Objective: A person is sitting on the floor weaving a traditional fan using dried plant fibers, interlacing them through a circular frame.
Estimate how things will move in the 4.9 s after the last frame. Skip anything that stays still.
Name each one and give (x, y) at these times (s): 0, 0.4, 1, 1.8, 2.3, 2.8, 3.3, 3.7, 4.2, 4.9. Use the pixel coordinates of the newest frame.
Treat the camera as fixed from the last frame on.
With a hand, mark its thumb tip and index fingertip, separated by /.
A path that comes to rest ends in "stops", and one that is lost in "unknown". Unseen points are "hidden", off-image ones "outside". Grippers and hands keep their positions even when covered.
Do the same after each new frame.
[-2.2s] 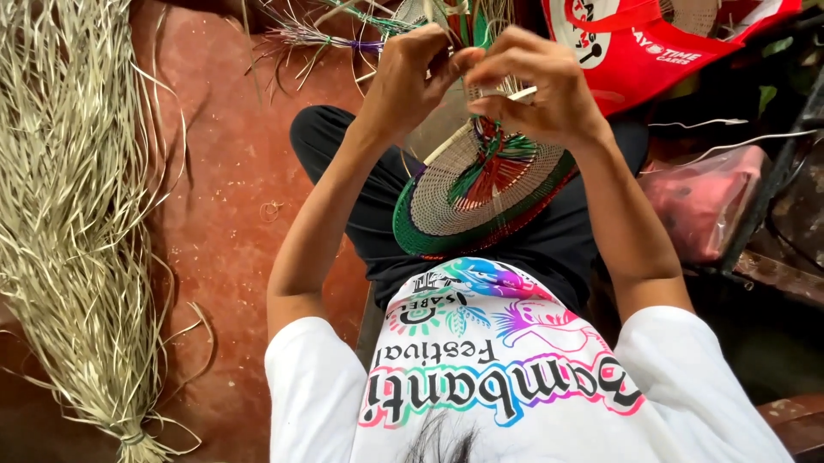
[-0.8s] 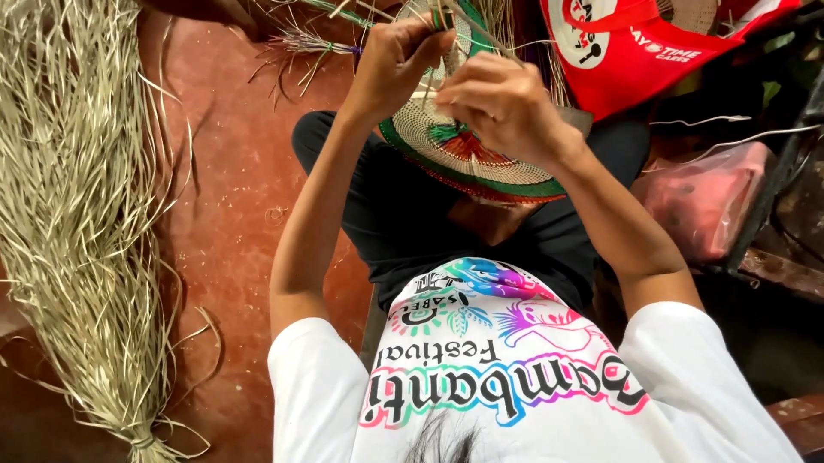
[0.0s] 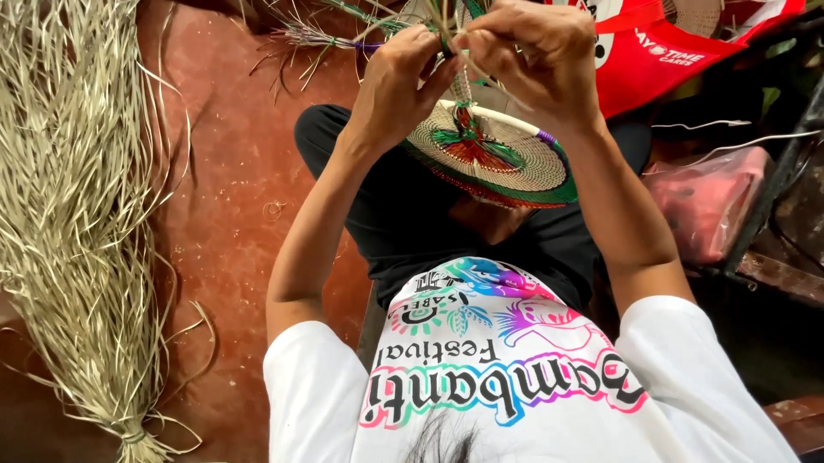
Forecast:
woven fan with green rim and fiber handle: (476, 144) (469, 149) (470, 147) (463, 149) (477, 157) (487, 171) (493, 167) (497, 165) stops
left hand: (461, 61)/(443, 65) (448, 62)/(443, 58) (445, 53)/(428, 60) (429, 51)/(413, 76) (417, 73)/(401, 60) (471, 45)/(462, 65) (477, 41)/(453, 68) (483, 52)/(462, 61) (491, 55)/(450, 84) (486, 47)/(455, 72)
right hand: (462, 40)/(462, 43) (474, 18)/(468, 8) (453, 95)/(480, 104) (612, 2)/(528, 28) (434, 94)/(428, 88) (465, 73)/(473, 77) (469, 65)/(465, 62) (484, 77)/(502, 72) outside/(543, 9) (512, 61)/(509, 45)

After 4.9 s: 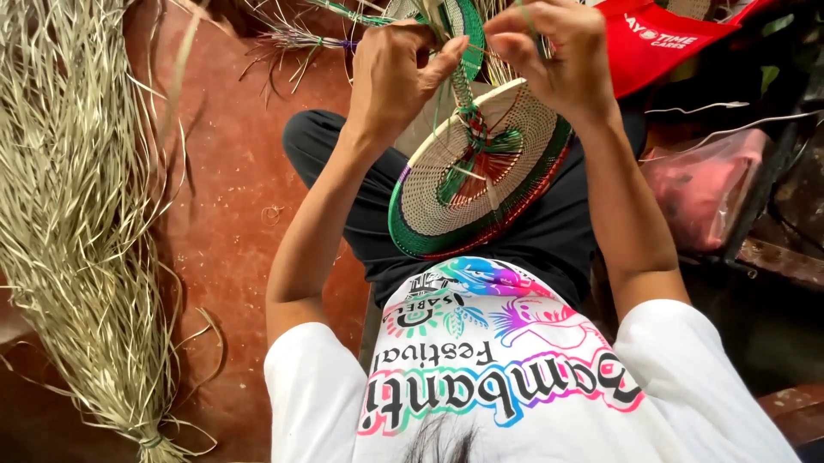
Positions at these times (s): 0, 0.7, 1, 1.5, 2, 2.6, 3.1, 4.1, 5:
woven fan with green rim and fiber handle: (484, 157) (483, 131) (462, 148) (458, 151) (459, 149) (452, 150) (453, 150) (443, 153) (442, 151)
left hand: (463, 42)/(435, 69) (464, 46)/(473, 39) (426, 65)/(424, 67) (424, 62)/(425, 48) (427, 63)/(424, 54) (417, 50)/(402, 50) (418, 60)/(411, 44) (382, 60)/(376, 60) (403, 73)/(387, 73)
right hand: (490, 55)/(487, 38) (499, 25)/(505, 36) (425, 91)/(436, 81) (419, 77)/(422, 77) (427, 50)/(427, 16) (426, 98)/(432, 79) (447, 29)/(430, 26) (410, 113)/(415, 115) (410, 76)/(409, 71)

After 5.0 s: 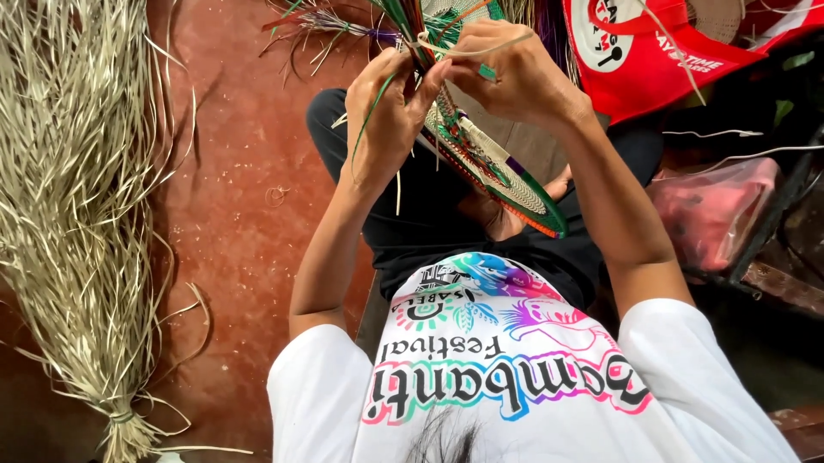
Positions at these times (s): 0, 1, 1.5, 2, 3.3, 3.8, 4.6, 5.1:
woven fan with green rim and fiber handle: (474, 152) (473, 144) (477, 138) (483, 130) (522, 129) stops
left hand: (448, 69)/(430, 67) (438, 62)/(442, 55) (449, 54)/(448, 32) (480, 57)/(471, 27) (506, 38)/(504, 32) (500, 50)/(497, 47) (494, 47)/(492, 47) (487, 41)/(483, 40)
right hand: (450, 73)/(449, 67) (464, 70)/(467, 68) (466, 54)/(463, 19) (467, 82)/(476, 66) (498, 50)/(503, 35) (493, 47)/(503, 46) (487, 48)/(503, 52) (479, 45)/(494, 44)

